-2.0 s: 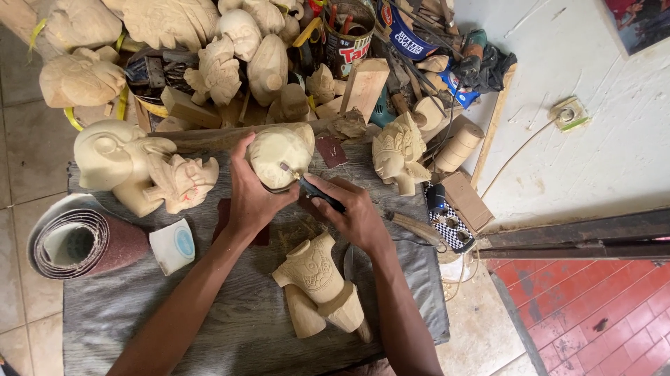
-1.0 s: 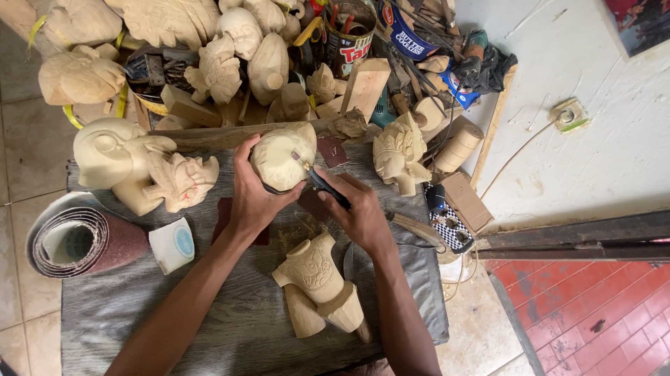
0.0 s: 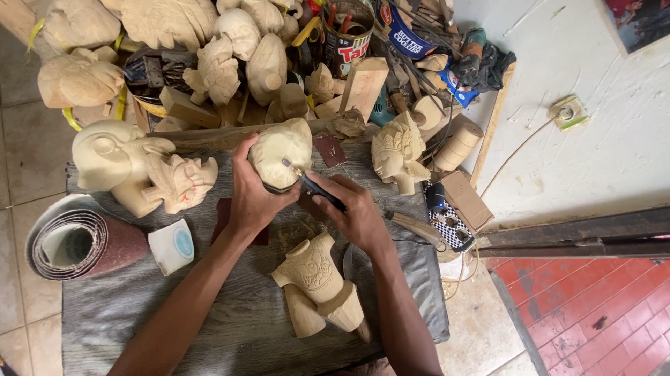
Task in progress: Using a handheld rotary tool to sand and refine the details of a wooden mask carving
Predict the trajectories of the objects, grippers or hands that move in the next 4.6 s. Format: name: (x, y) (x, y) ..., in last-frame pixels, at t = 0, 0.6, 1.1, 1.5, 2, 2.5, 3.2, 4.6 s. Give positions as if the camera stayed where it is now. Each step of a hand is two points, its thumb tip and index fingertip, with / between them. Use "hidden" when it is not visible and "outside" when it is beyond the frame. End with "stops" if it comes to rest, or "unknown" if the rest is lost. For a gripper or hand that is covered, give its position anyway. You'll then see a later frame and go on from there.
black handheld rotary tool: (321, 191) (328, 190) (335, 181) (323, 188) (326, 187) (325, 159) (309, 154) (321, 158)
right hand: (317, 199)/(309, 174) (322, 199)/(315, 173) (327, 190)/(323, 163) (319, 200)/(311, 173) (320, 197)/(314, 169) (321, 171)/(303, 147) (301, 161)/(291, 150) (318, 166)/(300, 160)

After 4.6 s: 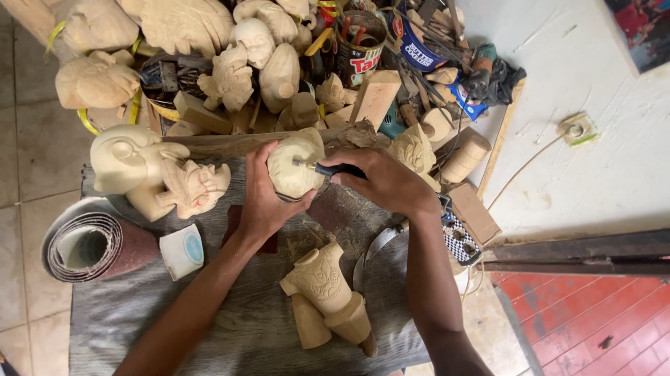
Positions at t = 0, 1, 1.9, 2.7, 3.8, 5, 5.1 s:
black handheld rotary tool: (338, 169) (336, 160) (330, 177) (342, 167) (349, 163) (324, 179) (323, 168)
right hand: (334, 177)/(317, 170) (332, 165)/(318, 160) (325, 183)/(314, 180) (338, 176)/(326, 172) (342, 174)/(332, 167) (324, 188)/(304, 158) (332, 181)/(311, 151)

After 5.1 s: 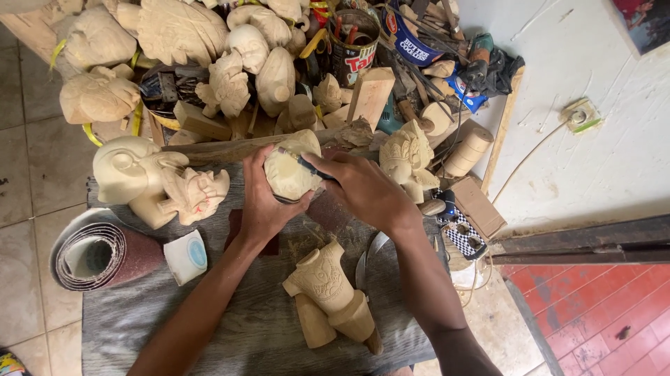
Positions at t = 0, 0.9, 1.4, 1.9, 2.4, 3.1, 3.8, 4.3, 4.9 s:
black handheld rotary tool: (316, 169) (328, 166) (323, 167) (307, 184) (320, 168) (312, 193) (339, 164) (315, 176) (346, 164)
left hand: (311, 195)/(269, 146) (311, 196)/(269, 147) (310, 196)/(268, 147) (313, 195)/(268, 145) (312, 197)/(269, 147) (308, 199)/(271, 148) (311, 197)/(269, 147) (317, 200)/(274, 150) (315, 208)/(278, 157)
right hand: (326, 181)/(303, 153) (329, 175)/(312, 145) (326, 177)/(308, 145) (315, 198)/(297, 169) (325, 182)/(308, 152) (323, 206)/(299, 178) (337, 174)/(320, 148) (324, 192)/(306, 164) (350, 174)/(331, 141)

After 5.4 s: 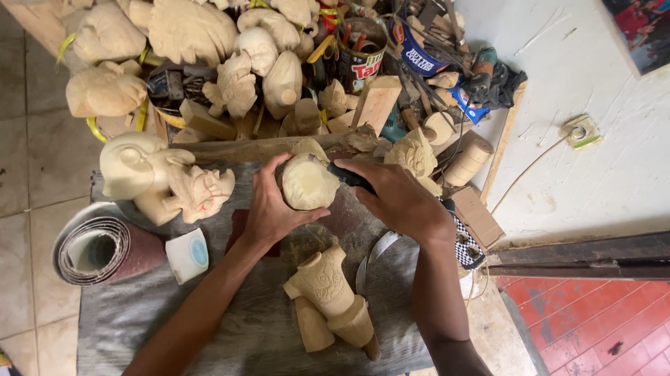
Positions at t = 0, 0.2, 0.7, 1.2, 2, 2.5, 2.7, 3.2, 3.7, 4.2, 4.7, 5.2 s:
black handheld rotary tool: (349, 176) (339, 177) (348, 173) (342, 171) (343, 169) (335, 169) (327, 177) (338, 171) (345, 171) (338, 173) (331, 180) (335, 175)
left hand: (328, 215)/(284, 155) (324, 214)/(290, 155) (324, 213)/(289, 158) (324, 207)/(281, 152) (325, 204)/(283, 151) (322, 204)/(286, 152) (324, 202)/(286, 154) (331, 210)/(288, 151) stops
right hand: (358, 190)/(333, 163) (350, 192)/(329, 165) (351, 183)/(333, 153) (344, 184)/(328, 157) (351, 181)/(332, 151) (343, 182)/(327, 156) (337, 192)/(321, 166) (346, 185)/(330, 161) (353, 183)/(336, 156) (347, 187)/(332, 162) (343, 194)/(326, 168) (347, 189)/(329, 165)

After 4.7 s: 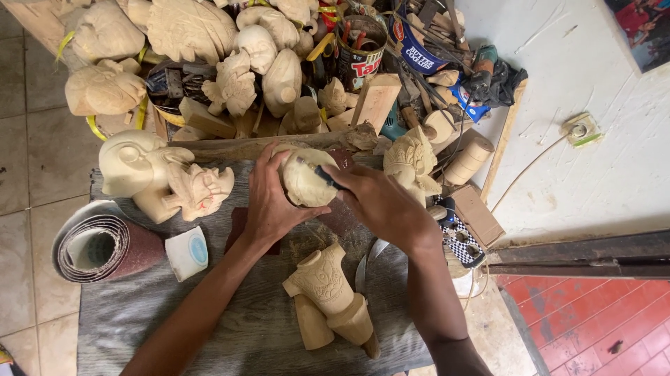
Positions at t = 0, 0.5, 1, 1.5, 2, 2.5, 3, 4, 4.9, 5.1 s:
pale wooden head carving: (309, 176) (309, 177) (309, 177) (309, 177) (311, 176) (311, 175) (311, 175) (306, 181) (310, 192) (299, 181)
black handheld rotary tool: (330, 179) (334, 174) (334, 178) (334, 185) (335, 191) (343, 195) (342, 197) (359, 169) (356, 197) (356, 200)
left hand: (332, 212)/(288, 152) (329, 210)/(288, 152) (330, 208)/(286, 152) (331, 208)/(285, 152) (330, 207)/(285, 151) (330, 206)/(285, 151) (329, 206)/(285, 151) (321, 217)/(276, 152) (308, 217)/(281, 180) (306, 209)/(264, 182)
right hand: (342, 193)/(325, 167) (346, 188)/(328, 164) (345, 191)/(329, 167) (349, 199)/(327, 172) (345, 201)/(320, 178) (352, 206)/(324, 183) (350, 204)/(321, 185) (364, 185)/(339, 150) (352, 218)/(347, 178) (352, 211)/(348, 185)

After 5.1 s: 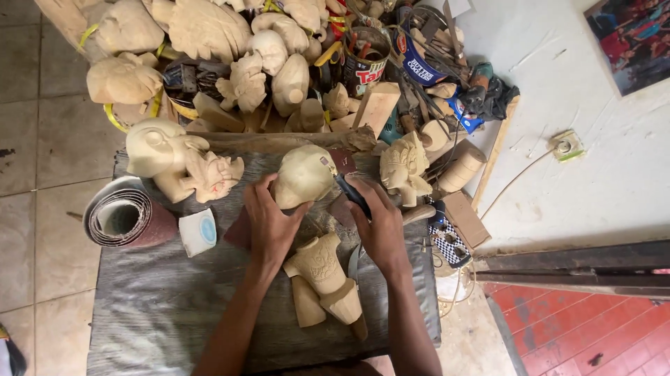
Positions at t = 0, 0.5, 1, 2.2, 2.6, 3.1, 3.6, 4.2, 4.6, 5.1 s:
black handheld rotary tool: (353, 194) (330, 204) (344, 188) (326, 193) (329, 195) (339, 181) (331, 171) (340, 171) (335, 181) (337, 181)
left hand: (308, 201)/(274, 173) (309, 205)/(293, 147) (311, 193)/(278, 147) (310, 189)/(274, 152) (311, 191)/(275, 152) (306, 189)/(275, 149) (309, 184)/(276, 147) stops
right hand: (348, 204)/(347, 180) (331, 213)/(325, 191) (343, 194)/(337, 170) (327, 203)/(320, 182) (329, 201)/(322, 179) (337, 191)/(327, 168) (327, 178)/(316, 166) (343, 186)/(326, 160) (336, 195)/(321, 171) (336, 196)/(322, 174)

